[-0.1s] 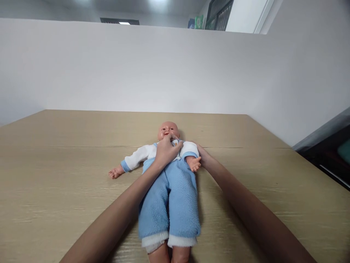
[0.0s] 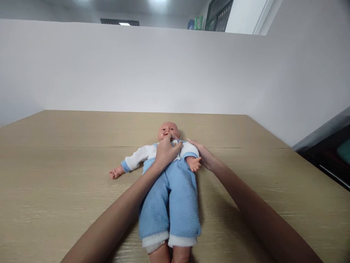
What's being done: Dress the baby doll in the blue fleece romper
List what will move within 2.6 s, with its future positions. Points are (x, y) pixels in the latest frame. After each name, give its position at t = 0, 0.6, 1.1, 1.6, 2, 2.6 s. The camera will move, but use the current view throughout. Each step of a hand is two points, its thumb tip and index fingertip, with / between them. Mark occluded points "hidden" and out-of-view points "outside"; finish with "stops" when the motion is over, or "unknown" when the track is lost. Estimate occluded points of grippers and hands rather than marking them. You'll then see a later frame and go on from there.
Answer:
left hand: (181, 142)/(178, 141) (184, 143)/(180, 142) (162, 144)/(162, 143) (148, 162)/(150, 162) (150, 157)/(148, 161) (199, 163)/(199, 148)
right hand: (189, 141)/(186, 146) (212, 163)/(212, 156) (206, 166)/(214, 148) (190, 161)/(190, 165) (193, 158)/(195, 159) (208, 165)/(211, 157)

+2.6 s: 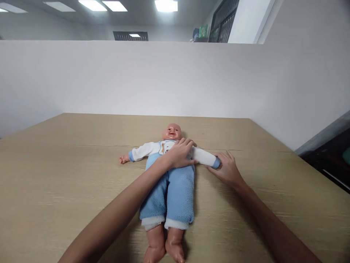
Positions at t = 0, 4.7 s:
right hand: (207, 165)/(210, 158) (187, 171)/(188, 171)

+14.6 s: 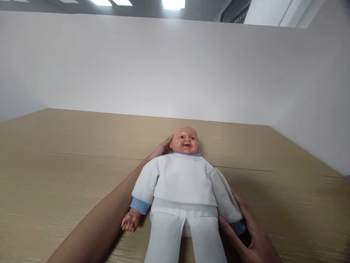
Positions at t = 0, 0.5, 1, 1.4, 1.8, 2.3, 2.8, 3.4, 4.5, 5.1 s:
baby doll: (184, 208) (185, 209) (184, 208) (183, 204) (183, 200) stops
right hand: (223, 217)/(228, 192) (222, 218)/(226, 191) (221, 215)/(225, 189) (222, 223)/(227, 194) outside unknown

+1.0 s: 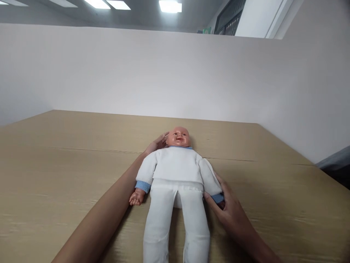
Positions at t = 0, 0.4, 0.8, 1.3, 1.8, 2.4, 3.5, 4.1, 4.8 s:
blue fleece romper: hidden hidden outside outside hidden hidden (184, 230) (195, 227) outside
right hand: (207, 192)/(212, 174) (208, 198)/(213, 177) outside unknown

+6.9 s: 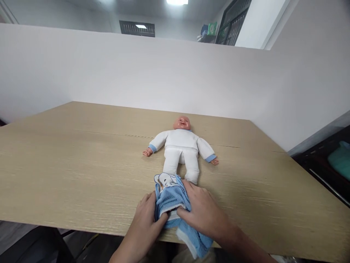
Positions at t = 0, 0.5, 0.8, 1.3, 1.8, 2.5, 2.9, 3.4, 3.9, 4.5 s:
blue fleece romper: (177, 205) (179, 193) (181, 181) (185, 187) (189, 190) (193, 190) (193, 189) (195, 186) (198, 193) (203, 202)
left hand: (165, 210)/(166, 200) (166, 193)/(164, 186) (164, 180)/(166, 175) (158, 177)/(162, 168) (187, 183)/(186, 172) (187, 181)/(188, 174) (188, 189)/(188, 183) (186, 192)/(188, 185) (194, 192)/(203, 187) (190, 200)/(196, 191)
right hand: (182, 207)/(179, 194) (182, 199)/(179, 181) (183, 190)/(179, 172) (198, 183)/(196, 175) (199, 182)/(196, 175) (204, 188)/(190, 178) (205, 173)/(197, 168) (208, 182)/(199, 177) (211, 194)/(205, 189) (225, 210)/(206, 200)

